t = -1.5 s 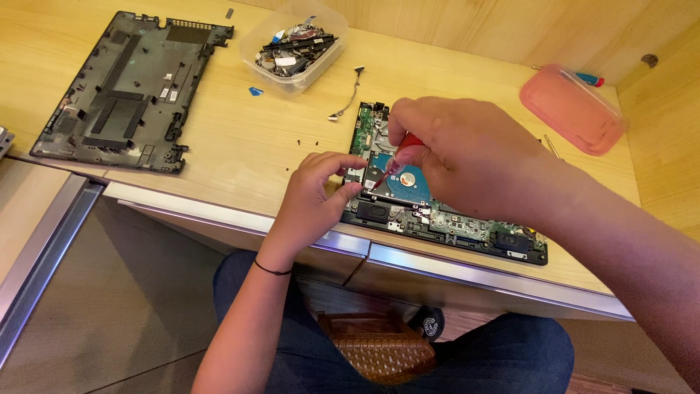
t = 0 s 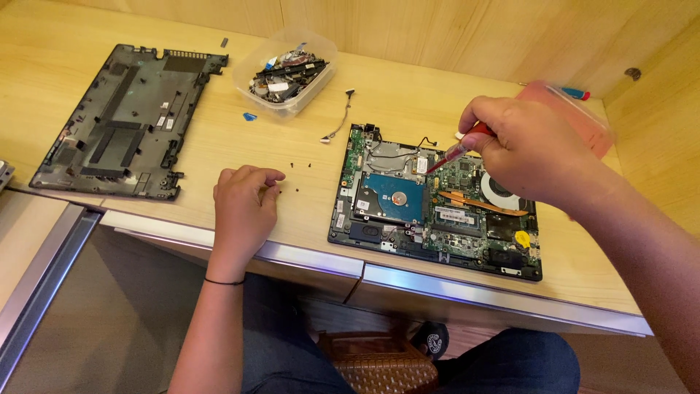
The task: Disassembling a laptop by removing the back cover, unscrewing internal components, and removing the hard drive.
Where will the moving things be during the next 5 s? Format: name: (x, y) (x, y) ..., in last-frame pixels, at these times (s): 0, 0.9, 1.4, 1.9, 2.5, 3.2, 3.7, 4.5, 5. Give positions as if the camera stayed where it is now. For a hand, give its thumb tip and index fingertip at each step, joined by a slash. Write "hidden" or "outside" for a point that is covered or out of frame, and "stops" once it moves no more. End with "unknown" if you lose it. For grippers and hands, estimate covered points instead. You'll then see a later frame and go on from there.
red-handled screwdriver: (464, 146) (498, 147) (506, 185) (513, 260) (517, 110) (493, 122) (490, 119) (481, 118) (477, 106)
opened laptop with exposed motherboard: (437, 204) (446, 203) (451, 211) (452, 234) (469, 227) (459, 227) (455, 226) (448, 226) (449, 223)
left hand: (275, 190)/(283, 180) (363, 257)/(369, 240) (351, 234)/(354, 229) (358, 201)/(351, 196) (380, 201)/(367, 169) (411, 126)/(416, 121) (413, 131)/(420, 131) (407, 133)/(416, 134) (403, 135)/(408, 139)
right hand: (475, 136)/(468, 141) (522, 154)/(517, 146) (533, 194)/(524, 187) (537, 282)/(530, 261) (555, 79)/(547, 77) (493, 117)/(512, 101) (494, 111)/(510, 96) (489, 106)/(506, 91) (480, 91)/(496, 74)

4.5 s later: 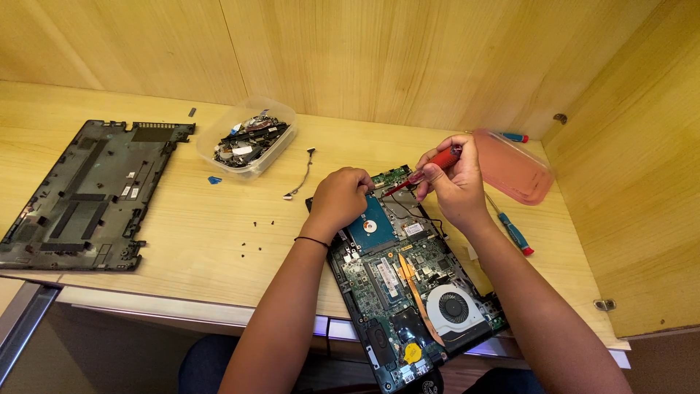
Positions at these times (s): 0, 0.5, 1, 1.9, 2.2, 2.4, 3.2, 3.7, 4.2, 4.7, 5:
red-handled screwdriver: (423, 172) (418, 161) (411, 159) (394, 168) (385, 171) (379, 171) (384, 168) (389, 172) (393, 168) (375, 170) (378, 170)
left hand: (361, 188)/(370, 188) (357, 190)/(363, 192) (356, 188)/(362, 192) (398, 178)/(390, 169) (397, 178)/(389, 171) (387, 176)/(387, 176) (386, 178)/(389, 167) (391, 183)/(393, 179) (387, 180)/(390, 172) (388, 177)/(382, 169) (391, 172)/(382, 166)
right hand: (428, 161)/(442, 148) (419, 148)/(430, 134) (405, 152)/(419, 135) (406, 169)/(397, 172) (390, 153)/(397, 155) (394, 176)/(374, 162) (389, 168)/(385, 164) (396, 177)/(391, 168) (394, 181)/(387, 163) (381, 179)/(373, 167) (377, 174)/(380, 167)

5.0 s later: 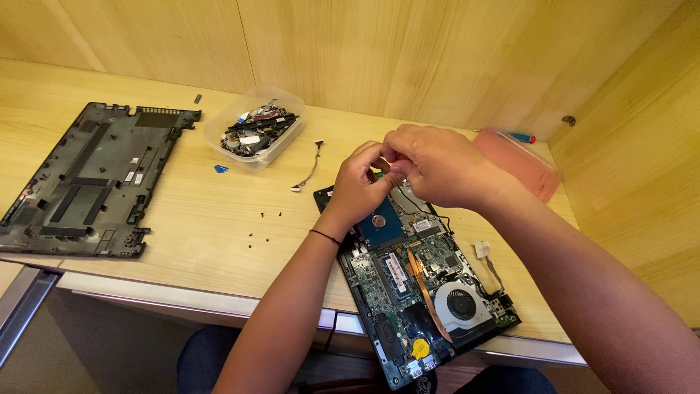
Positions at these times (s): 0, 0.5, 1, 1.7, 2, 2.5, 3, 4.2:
red-handled screwdriver: (394, 164) (430, 160) (484, 183) (473, 195) (460, 200) (464, 199) (479, 187) (476, 182)
small black screw: hidden hidden hidden hidden hidden (328, 206) (245, 237) (245, 238)
left hand: (406, 167)/(398, 161) (390, 187)/(395, 181) (381, 167)/(370, 172) (371, 218)/(375, 210) (371, 206)/(377, 192) (327, 211)/(329, 207) (240, 232)/(247, 233) (398, 254)/(388, 194)
right hand: (393, 168)/(397, 161) (447, 151)/(439, 145) (509, 169)/(512, 174) (485, 187)/(486, 180) (472, 194)/(472, 186) (480, 190)/(480, 182) (495, 176)/(502, 177) (487, 178)/(490, 177)

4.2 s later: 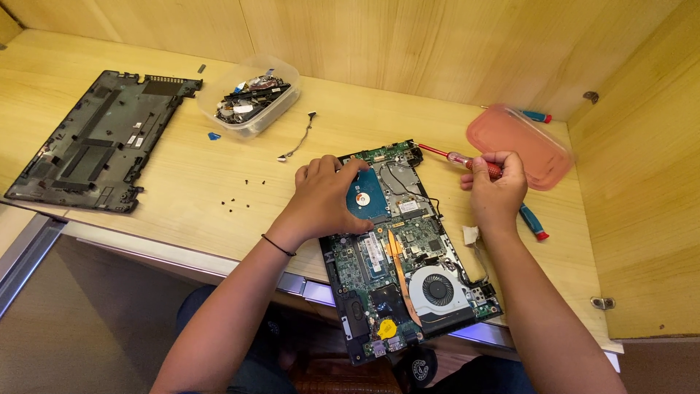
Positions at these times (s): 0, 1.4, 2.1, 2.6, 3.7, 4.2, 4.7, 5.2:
red-handled screwdriver: (462, 160) (451, 167) (444, 186) stops
opened laptop with exposed motherboard: (394, 250) (395, 251) (400, 256) (418, 264) (412, 264) (413, 262) stops
blue hard drive: (362, 196) (361, 196) (358, 216) (365, 240) (358, 240) (338, 223) (173, 174) (174, 177)
left hand: (370, 230)/(366, 169) (357, 171)/(356, 164) (352, 199)/(345, 181) (343, 260)/(357, 199) (332, 263)/(349, 209) (310, 245)/(327, 194) (169, 204)/(131, 163) (189, 200)/(130, 176)
right hand: (480, 158)/(485, 158) (459, 177)/(461, 163) (370, 372)/(375, 336) (459, 371)/(477, 329) (464, 370)/(478, 336) (464, 375)/(479, 339) (464, 374)/(481, 338) (504, 354)/(503, 338)

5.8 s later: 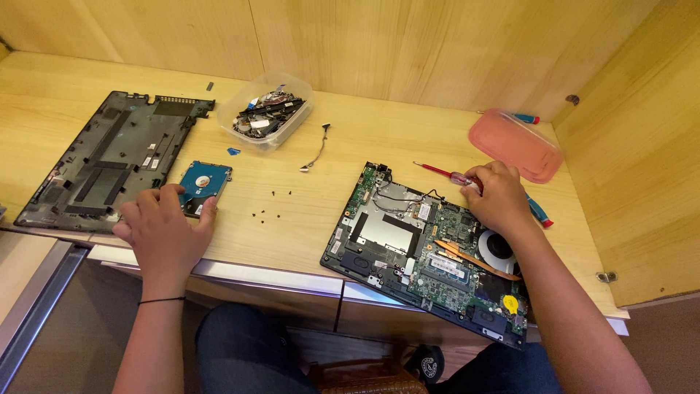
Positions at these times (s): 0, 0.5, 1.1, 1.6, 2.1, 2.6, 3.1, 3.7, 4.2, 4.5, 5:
red-handled screwdriver: (459, 178) (480, 163) (466, 154) (466, 145) (517, 142) (483, 142) (399, 177) (379, 174) (374, 173) (371, 172) (362, 170)
opened laptop with exposed motherboard: (433, 248) (433, 248) (433, 248) (431, 250) (427, 245) (434, 243) (430, 244) (428, 244) (423, 244) (421, 244) (412, 246)
left hand: (212, 203)/(176, 195) (193, 210)/(188, 205) (331, 299)/(326, 272) (366, 288)/(340, 281) (383, 302)/(354, 297) (363, 286)/(355, 288) (344, 227)/(347, 207) (334, 226)/(341, 202) (333, 223)/(340, 200) (332, 224)/(340, 202) (332, 207)/(336, 187)
right hand: (465, 188)/(467, 176) (474, 173)/(481, 164) (473, 173)/(479, 152) (485, 125)/(491, 117) (549, 105)/(551, 101) (502, 114)/(532, 85) (403, 168)/(423, 146) (381, 167)/(396, 150) (376, 167)/(389, 149) (371, 166)/(381, 148) (361, 142)/(373, 152)

